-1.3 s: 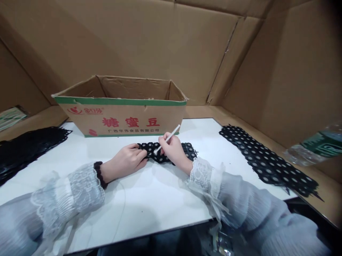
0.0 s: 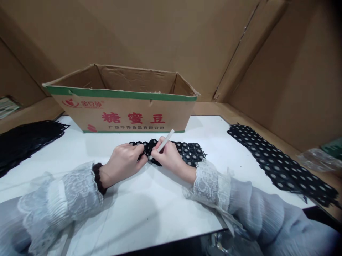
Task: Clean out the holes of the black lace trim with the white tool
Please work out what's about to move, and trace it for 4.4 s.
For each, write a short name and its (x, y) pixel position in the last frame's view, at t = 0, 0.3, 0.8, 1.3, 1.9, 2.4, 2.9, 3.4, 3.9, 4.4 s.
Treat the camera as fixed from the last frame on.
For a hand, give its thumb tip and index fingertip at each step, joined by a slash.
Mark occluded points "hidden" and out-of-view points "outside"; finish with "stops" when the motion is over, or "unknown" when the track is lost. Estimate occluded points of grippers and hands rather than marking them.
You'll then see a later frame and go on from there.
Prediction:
thin white stick tool: (163, 144) (171, 143) (169, 144) (171, 143) (172, 142) (172, 141) (169, 142) (171, 140) (170, 140) (168, 139)
left hand: (143, 154)/(139, 157) (143, 157)/(139, 157) (147, 161)/(148, 153) (144, 158)/(148, 152) (146, 163)/(153, 157) (148, 159)/(145, 161) (150, 159)/(144, 165) (149, 156)/(146, 157) (145, 160)/(150, 156) (151, 156)/(147, 157)
right hand: (154, 150)/(158, 151) (163, 145)/(167, 146) (161, 148)/(166, 148) (161, 147)/(166, 147) (164, 144)/(168, 145) (163, 144)/(168, 145) (161, 147)/(166, 148) (165, 141)/(168, 142) (162, 144)/(165, 144) (161, 144)/(164, 144)

